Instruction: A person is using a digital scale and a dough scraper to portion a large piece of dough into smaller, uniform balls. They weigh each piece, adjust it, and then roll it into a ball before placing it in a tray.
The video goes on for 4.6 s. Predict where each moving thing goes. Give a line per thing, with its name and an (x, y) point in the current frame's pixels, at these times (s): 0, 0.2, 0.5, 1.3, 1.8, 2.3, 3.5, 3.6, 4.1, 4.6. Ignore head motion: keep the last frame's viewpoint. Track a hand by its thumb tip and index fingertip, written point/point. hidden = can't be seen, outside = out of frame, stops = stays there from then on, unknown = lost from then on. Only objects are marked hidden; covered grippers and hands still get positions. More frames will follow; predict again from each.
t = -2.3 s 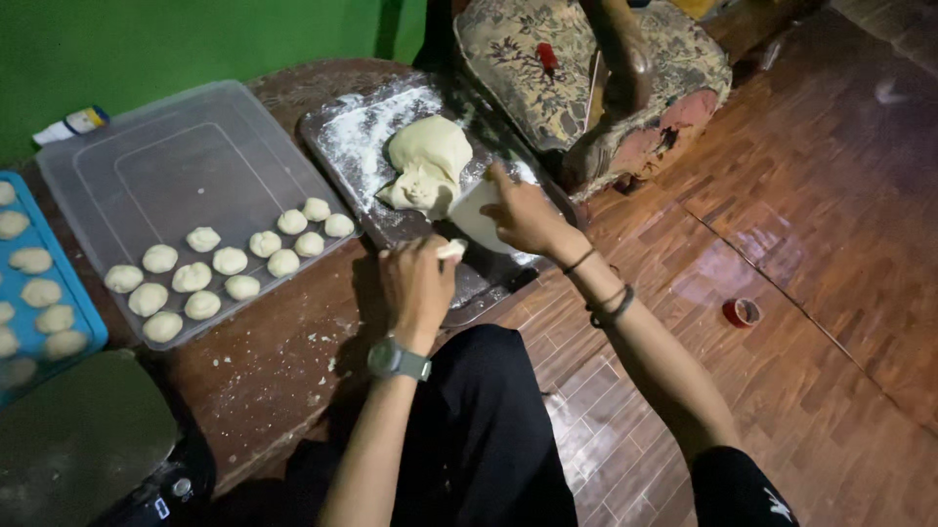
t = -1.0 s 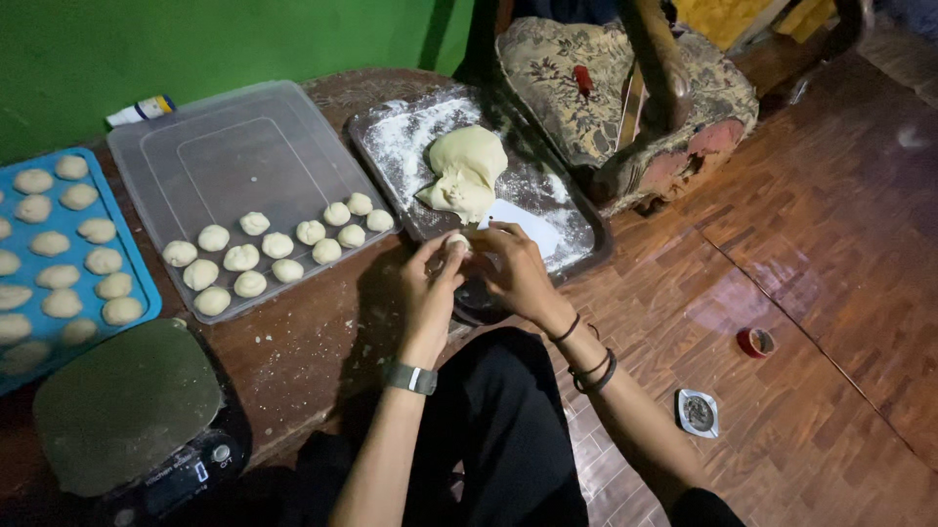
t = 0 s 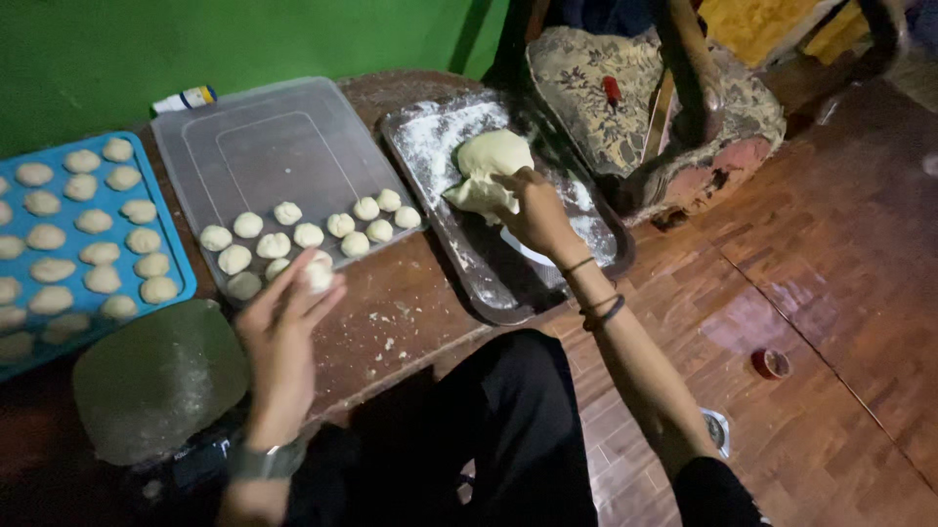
small dough ball: (317, 272) (263, 304) (266, 317) (282, 327) (333, 323) (301, 347) (111, 373) (104, 385) (119, 392) (117, 391)
left hand: (316, 286)/(312, 258) (242, 312)/(268, 287) (266, 332)/(273, 300) (282, 338)/(292, 309) (321, 337)/(332, 300) (302, 337)/(316, 313) (131, 384)/(116, 361) (123, 399)/(111, 376) (117, 396)/(114, 388) (106, 385)/(110, 387)
right hand: (496, 212)/(494, 185) (489, 208)/(488, 209) (496, 204)/(491, 208) (537, 202)/(516, 193) (418, 299)/(421, 285) (295, 367)/(280, 353) (253, 357)/(229, 331) (269, 341)/(245, 307) (289, 310)/(275, 287) (296, 300)/(287, 283)

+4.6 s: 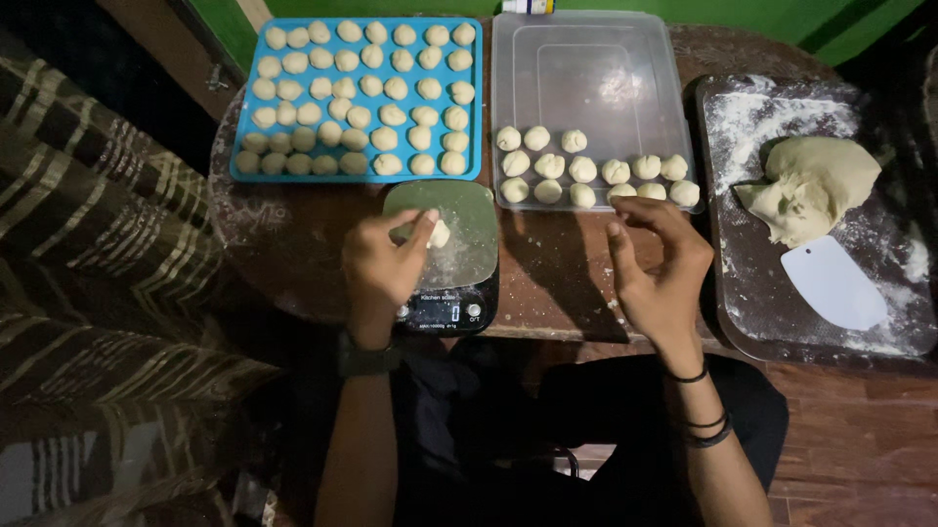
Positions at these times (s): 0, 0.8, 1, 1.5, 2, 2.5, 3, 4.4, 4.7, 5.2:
white plastic dough scraper: (834, 283) (834, 283) (834, 283) (834, 283) (834, 283) (834, 283) (834, 283) (834, 283) (826, 269) (849, 250)
small dough ball: (437, 233) (430, 234) (428, 229) (479, 224) (556, 276) hidden hidden (609, 140) stops
left hand: (430, 224)/(428, 227) (399, 206)/(404, 217) (441, 242)/(421, 222) (487, 225)/(479, 222) (586, 250)/(580, 219) (518, 244)/(566, 232) (510, 278)/(547, 252) (361, 239)/(400, 231) (385, 247)/(405, 238) (479, 265)/(493, 280)
right hand: (613, 229)/(614, 209) (619, 228)/(621, 239) (626, 227)/(628, 242) (592, 250)/(583, 218) (698, 288)/(620, 195) (568, 293)/(578, 215) (548, 301)/(550, 221) (687, 131)/(689, 114) (796, 293)/(846, 262) (862, 257)/(854, 245)

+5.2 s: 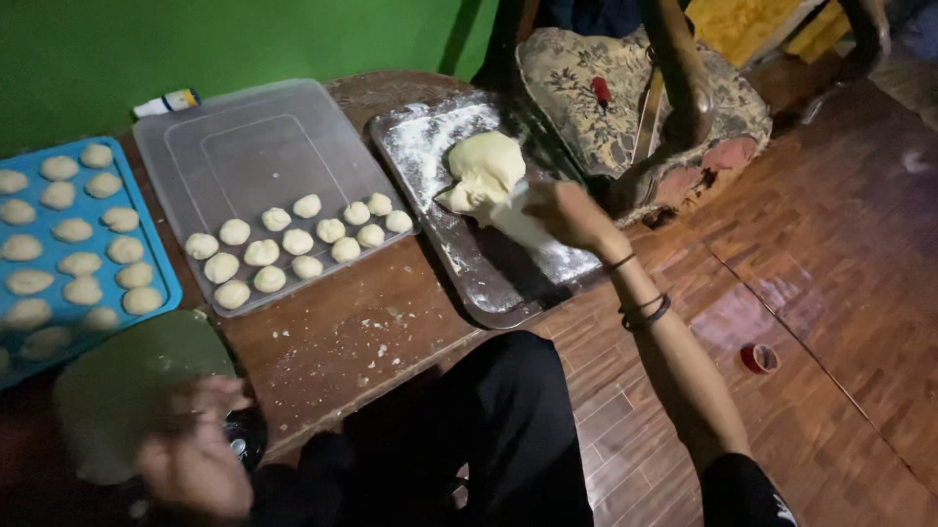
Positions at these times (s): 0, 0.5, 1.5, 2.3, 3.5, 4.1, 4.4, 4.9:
white plastic dough scraper: (520, 220) (486, 202) (491, 206) (530, 236) (526, 246) stops
small dough ball: hidden hidden hidden (499, 249) (423, 260) (278, 323) (203, 354) (101, 400)
left hand: (191, 413)/(219, 418) (495, 340)/(486, 326) (520, 341)/(504, 325) (523, 296)/(494, 270) (418, 272)/(423, 264) (280, 363)/(247, 339) (204, 410)/(87, 389) (126, 430)/(54, 389)
right hand: (532, 220)/(523, 213) (531, 201)/(483, 190) (507, 212)/(502, 207) (533, 241)/(532, 233) (449, 268)/(445, 255) (262, 351)/(260, 331) (194, 373)/(192, 361) (206, 373)/(209, 365)

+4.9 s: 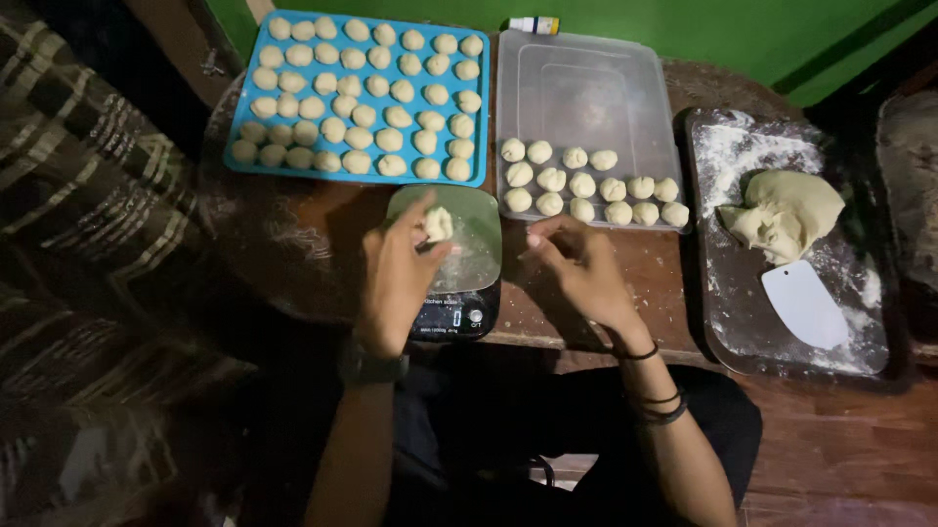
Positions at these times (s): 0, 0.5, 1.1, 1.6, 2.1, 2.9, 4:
left hand: (450, 255)/(430, 199) (439, 212)/(438, 201) (421, 207)/(420, 207) (414, 221)/(415, 229) (415, 229)/(414, 229) (407, 229)/(413, 233) (395, 225)/(397, 222)
right hand: (525, 247)/(524, 243) (563, 249)/(556, 247) (562, 253)/(561, 258) (832, 201)/(824, 193) (772, 238)/(777, 243) (820, 166)/(800, 186) (457, 242)/(447, 237)

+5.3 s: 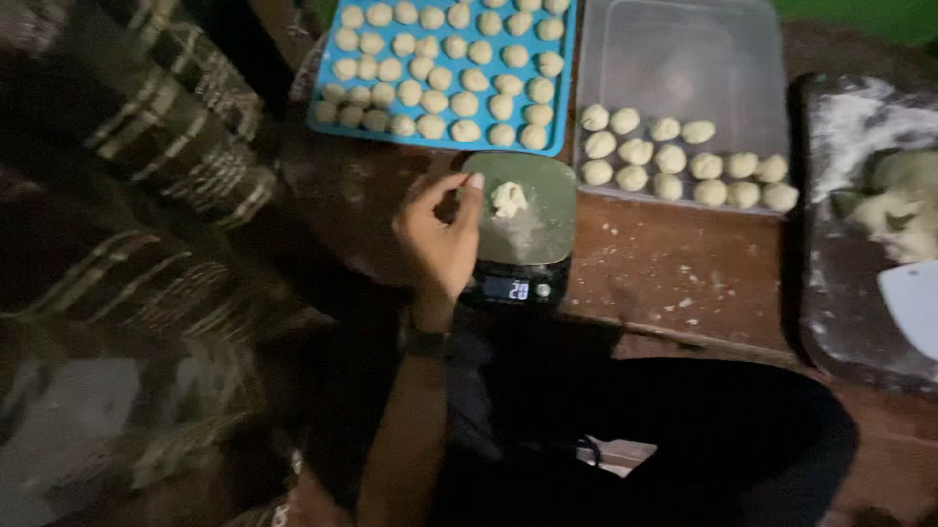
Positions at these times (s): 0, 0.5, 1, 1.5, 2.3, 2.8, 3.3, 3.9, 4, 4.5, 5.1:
small dough ball: (507, 199) (507, 199) (507, 199) (543, 225) (599, 265) hidden hidden hidden hidden hidden hidden
left hand: (479, 186)/(473, 187) (481, 183)/(477, 187) (482, 187)/(482, 187) (477, 187)/(472, 187) (627, 275)/(621, 252) (690, 343)/(679, 343) (596, 275)/(635, 242) (600, 299)/(631, 254) (593, 298)/(638, 265) (563, 279)/(644, 252) (582, 320)/(642, 287)

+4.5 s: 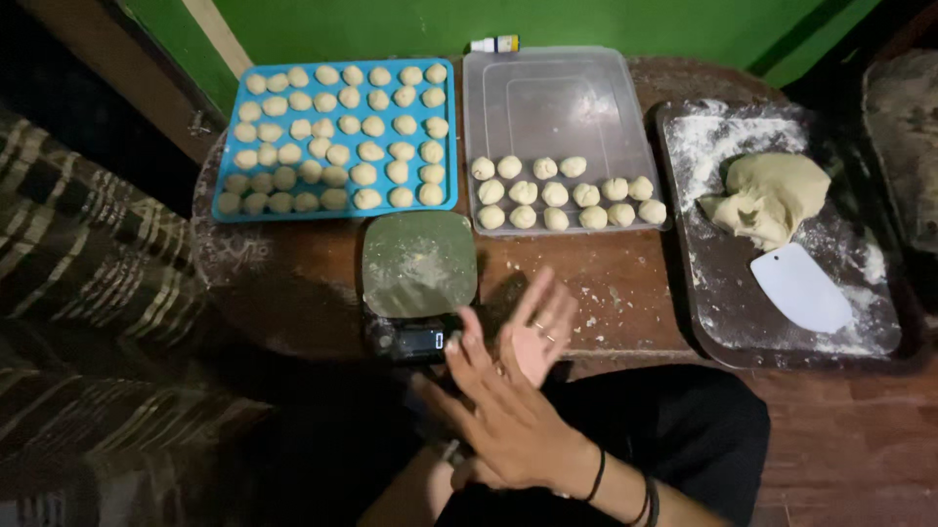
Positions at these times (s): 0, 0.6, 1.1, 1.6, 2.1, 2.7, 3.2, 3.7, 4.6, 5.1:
white plastic dough scraper: (800, 287) (800, 287) (800, 287) (800, 287) (800, 287) (800, 287) (800, 287) (801, 284) (755, 208) (736, 219)
small dough ball: hidden hidden hidden hidden (501, 393) (613, 149) (604, 163) (611, 166) stops
left hand: (463, 321)/(531, 283) (489, 356)/(540, 314) (466, 358)/(525, 297) (466, 351)/(520, 307) (392, 337)/(457, 266) (380, 325)/(421, 287) (411, 302)/(421, 292) (371, 318)/(388, 285) (714, 375)/(713, 352) (751, 371)/(735, 341)
right hand: (459, 471)/(425, 382) (477, 440)/(453, 333) (481, 428)/(450, 336) (460, 422)/(468, 319) (512, 432)/(477, 382) (609, 169)/(603, 152) (606, 175)/(596, 167) (789, 280)/(841, 266) (798, 219)/(786, 210) (763, 233)/(745, 217)

